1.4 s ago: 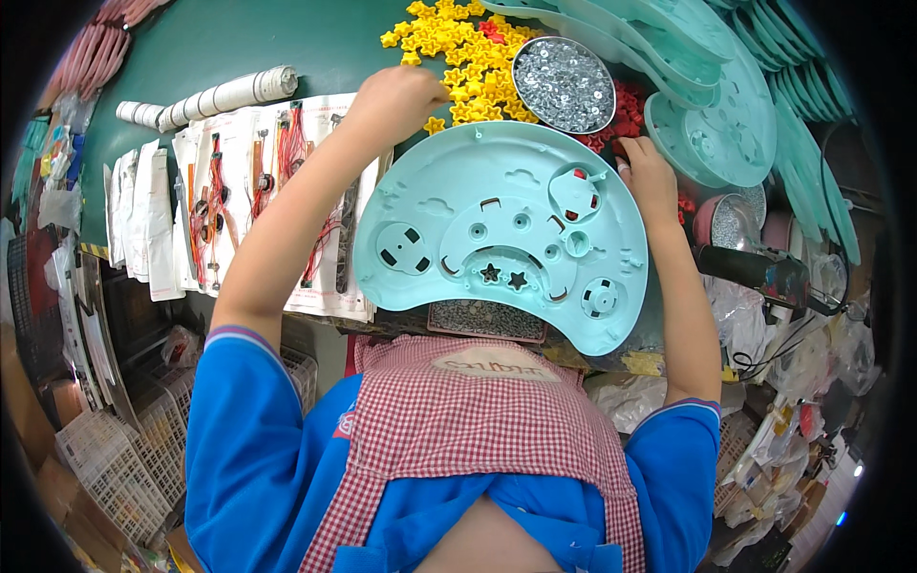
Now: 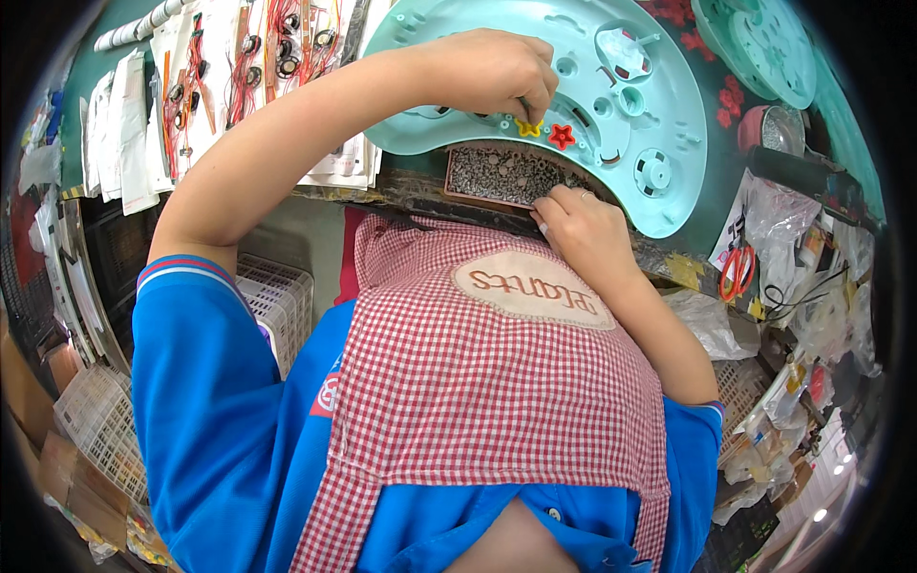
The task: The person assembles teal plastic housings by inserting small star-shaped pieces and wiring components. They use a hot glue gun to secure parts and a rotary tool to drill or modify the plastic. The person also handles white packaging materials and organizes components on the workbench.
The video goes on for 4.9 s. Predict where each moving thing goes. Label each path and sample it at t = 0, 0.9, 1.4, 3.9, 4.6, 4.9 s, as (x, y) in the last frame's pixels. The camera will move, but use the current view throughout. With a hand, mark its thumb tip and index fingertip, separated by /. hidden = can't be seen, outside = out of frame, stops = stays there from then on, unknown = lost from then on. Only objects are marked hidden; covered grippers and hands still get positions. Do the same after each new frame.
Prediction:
red plastic star: (562, 136) (562, 136) (561, 139) (559, 111) (567, 143) (564, 146)
left hand: (521, 120)/(527, 116) (528, 166)/(532, 155) (526, 124)/(525, 120) unknown
right hand: (551, 219)/(552, 217) (583, 157)/(579, 139) (583, 138)/(584, 129) (588, 127)/(589, 116) (643, 105)/(649, 101) (641, 104)/(647, 101)

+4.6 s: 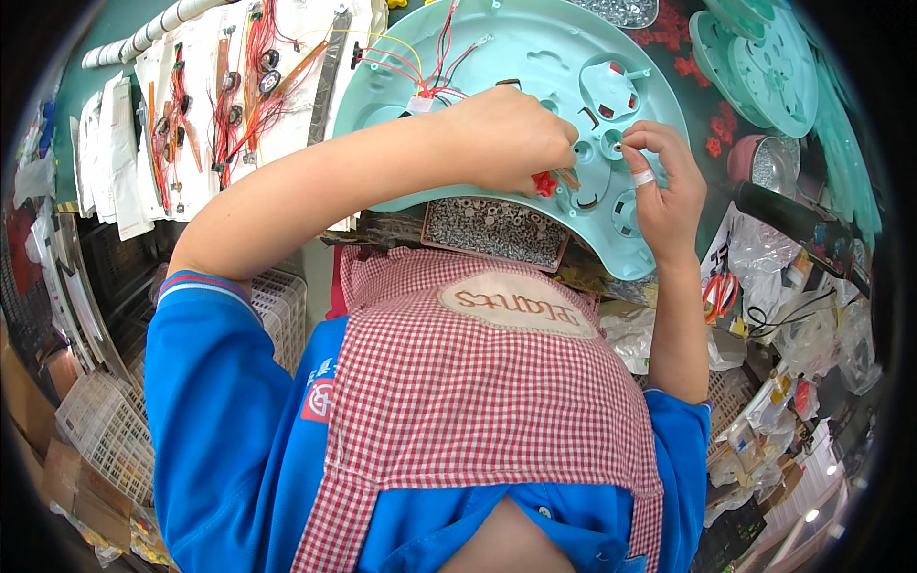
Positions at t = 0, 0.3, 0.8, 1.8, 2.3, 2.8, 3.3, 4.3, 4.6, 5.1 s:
wire harness with orange circuit strip and speaker: (437, 89) (427, 99) (405, 97) (384, 76) outside (411, 127) (417, 140) (437, 118) stops
black electric screwdriver: (800, 226) (800, 226) (800, 226) (800, 226) (802, 226) (663, 298) (656, 316) (727, 257) (722, 249) (730, 266)
left hand: (533, 184)/(546, 168) (532, 179)/(528, 163) (557, 138)/(547, 125) outside unknown
right hand: (625, 147)/(632, 142) (623, 145)/(630, 142) (607, 154)/(612, 149) (560, 183)/(557, 171) (792, 220)/(797, 206) (646, 326)/(651, 191) (681, 379)/(694, 199) (765, 320)/(778, 157) (764, 324)/(768, 153) (735, 295)/(742, 166)

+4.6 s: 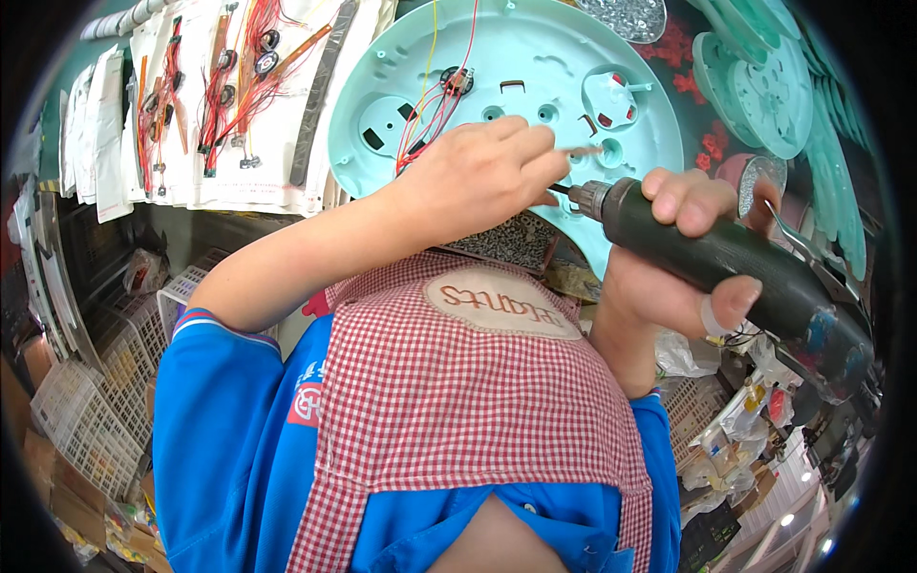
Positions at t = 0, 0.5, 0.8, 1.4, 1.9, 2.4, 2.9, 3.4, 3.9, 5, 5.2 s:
wire harness with orange circuit strip and speaker: (434, 115) (435, 121) (433, 122) (454, 100) (447, 103) (433, 117) (448, 105) (471, 160) (438, 98) stops
black electric screwdriver: (724, 265) (725, 280) (705, 282) (672, 191) (709, 230) (695, 256) (618, 256) (606, 293) (644, 322) (682, 238) (676, 230)
left hand: (546, 188)/(549, 164) (538, 185)/(538, 177) (531, 183)/(535, 177) (500, 174)/(498, 164) (513, 180)/(514, 171) (517, 192)/(517, 174) (493, 169)/(491, 167) (467, 151)/(479, 136) (482, 242)/(483, 233) (483, 191)/(488, 171) (484, 194)/(488, 171)
right hand: (753, 335)/(766, 177) (727, 307)/(737, 185) (667, 310)/(695, 175) (666, 207)/(672, 106) (755, 319)/(750, 146) (718, 336)/(729, 147) (611, 286)/(642, 130) (628, 367)/(639, 196) (684, 412)/(702, 210) (749, 369)/(760, 125) (740, 368)/(747, 119)

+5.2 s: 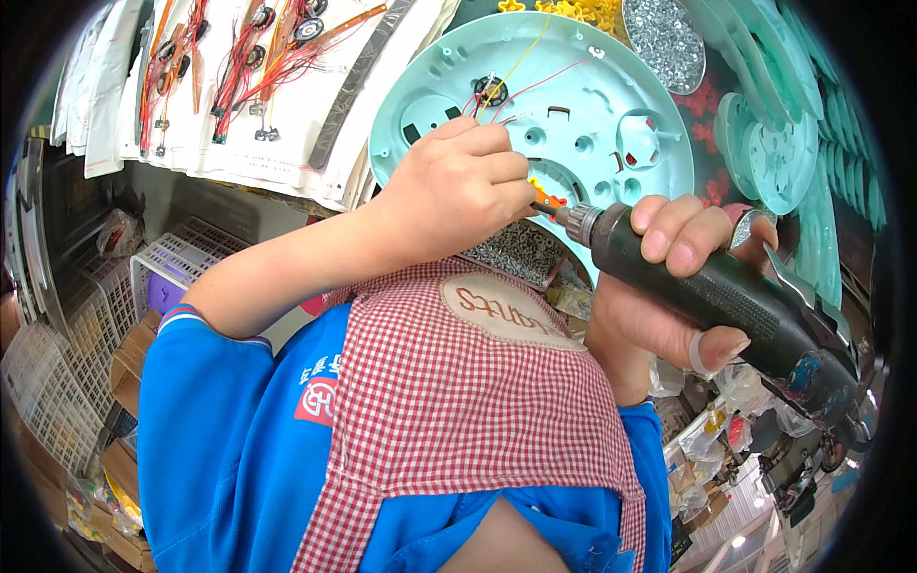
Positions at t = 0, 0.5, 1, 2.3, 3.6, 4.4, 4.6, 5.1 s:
teal plastic housing: (545, 129) (545, 129) (548, 131) (567, 138) (551, 134) stops
wire harness with orange circuit strip and speaker: (490, 109) (490, 109) (486, 157) (598, 210) (629, 210) (620, 223) (621, 221) (629, 211)
black electric screwdriver: (724, 298) (684, 261) (752, 273) (761, 321) (761, 332) (758, 324) (756, 318) (771, 309)
left hand: (514, 210)/(525, 190) (490, 207)/(509, 172) (476, 97)/(494, 80) (620, 190)/(628, 182) (610, 196)/(623, 189) (620, 192)/(619, 182) (617, 193)/(618, 181) (645, 35)/(638, 32)
right hand: (737, 398)/(776, 211) (636, 294)/(650, 144) (760, 308)/(777, 192) (756, 352)/(789, 271) (754, 367)/(790, 288) (745, 316)/(763, 242) (740, 304)/(745, 225) (763, 336)/(792, 248)

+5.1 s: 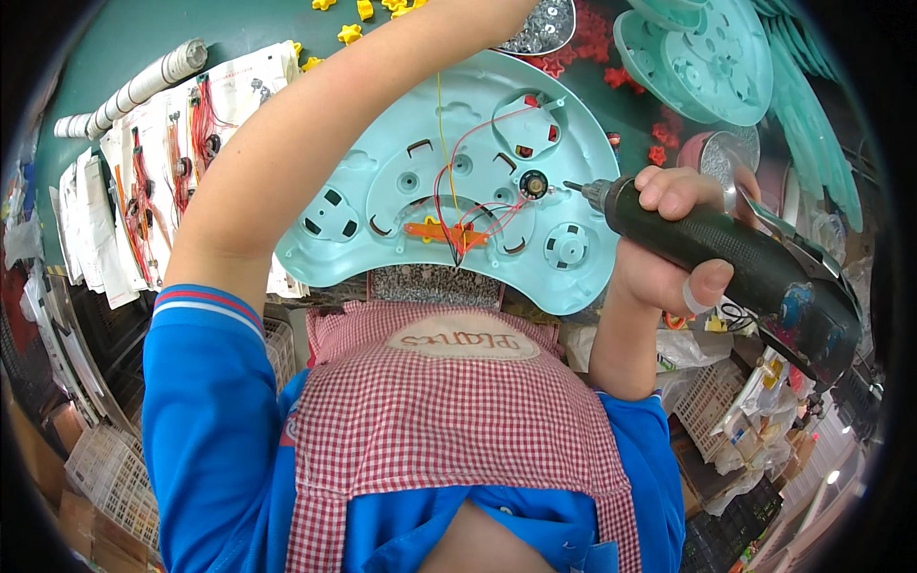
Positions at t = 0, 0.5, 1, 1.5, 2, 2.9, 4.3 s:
wire harness with orange circuit strip and speaker: (470, 218) (470, 218) (470, 218) (470, 218) (470, 218) (449, 240) (418, 234)
black electric screwdriver: (731, 261) (717, 292) (616, 322) (574, 325) (596, 287) (732, 290) (593, 337)
left hand: (502, 8)/(496, 8) (522, 151)/(536, 138) (507, 204)/(521, 184) (512, 219)/(522, 185) (505, 250)/(506, 215) (428, 196)/(440, 191) (420, 187)/(424, 154)
right hand: (726, 302)/(740, 163) (719, 331)/(738, 178) (715, 378)/(748, 189) (735, 377)/(753, 197) (681, 293)/(691, 139) (742, 252)/(743, 222) (453, 181)/(432, 166)

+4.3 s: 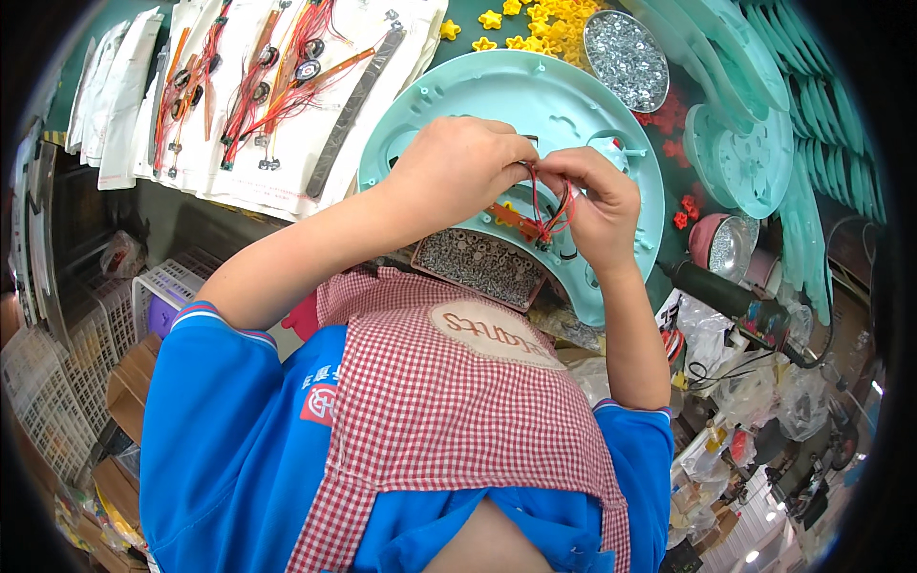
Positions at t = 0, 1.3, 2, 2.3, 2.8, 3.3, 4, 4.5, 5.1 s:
teal plastic housing: (521, 143) (521, 143) (521, 143) (521, 143) (521, 143) (521, 143) (526, 166) hidden outside
teal plastic housing: hidden hidden hidden hidden (749, 127) (749, 127) (749, 127) (749, 127) (768, 38)
wire harness with orange circuit strip and speaker: (539, 208) (531, 203) (516, 214) (526, 209) (549, 197) (540, 219) (538, 219) hidden outside
left hand: (520, 174)/(536, 148) (491, 179)/(498, 171) (511, 186)/(510, 164) (543, 197)/(554, 165) (554, 238)/(544, 242) (508, 247)/(530, 173) (476, 245)/(493, 186) outside outside
right hand: (547, 180)/(540, 161) (570, 177)/(551, 153) (533, 193)/(542, 169) (567, 179)/(569, 170) (576, 227)/(572, 198) (595, 223)/(593, 206) (623, 223)/(633, 193) (724, 141)/(721, 128) (728, 117)/(735, 104)

